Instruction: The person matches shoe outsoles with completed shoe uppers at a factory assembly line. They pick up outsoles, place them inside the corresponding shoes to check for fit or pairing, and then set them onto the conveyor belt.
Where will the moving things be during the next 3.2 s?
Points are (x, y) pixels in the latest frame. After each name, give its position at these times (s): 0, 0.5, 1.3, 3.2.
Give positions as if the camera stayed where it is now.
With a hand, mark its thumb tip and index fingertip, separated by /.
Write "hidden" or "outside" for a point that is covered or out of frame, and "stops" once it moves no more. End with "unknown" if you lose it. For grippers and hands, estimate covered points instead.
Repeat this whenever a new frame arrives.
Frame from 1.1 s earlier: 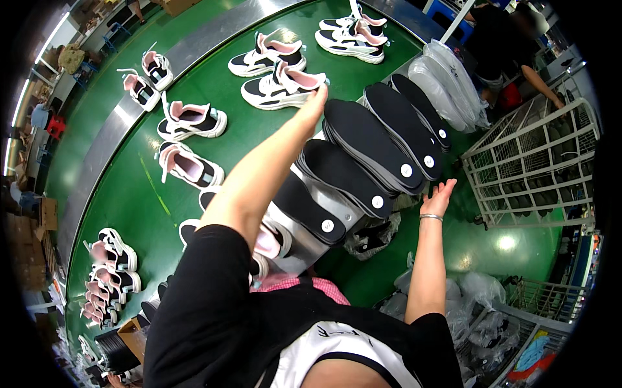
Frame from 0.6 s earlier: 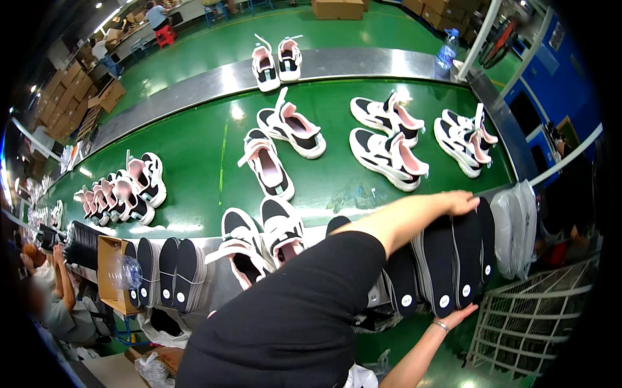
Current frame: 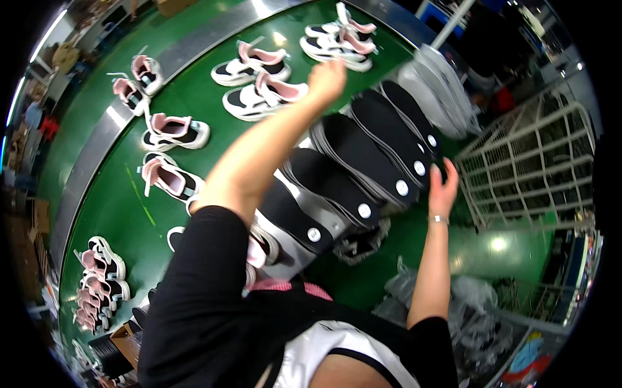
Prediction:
black insole with white sticker: (330, 186) (330, 186) (320, 177) (260, 221)
black and white sneaker with pink lining: (255, 242) (255, 242) (234, 227) (255, 220)
left hand: (346, 64)/(337, 72) (176, 235)/(169, 220) (235, 223)/(208, 206) (237, 210)/(233, 210)
right hand: (435, 170)/(445, 162) (408, 150)/(420, 129) (331, 193)/(340, 182) (279, 240)/(282, 234)

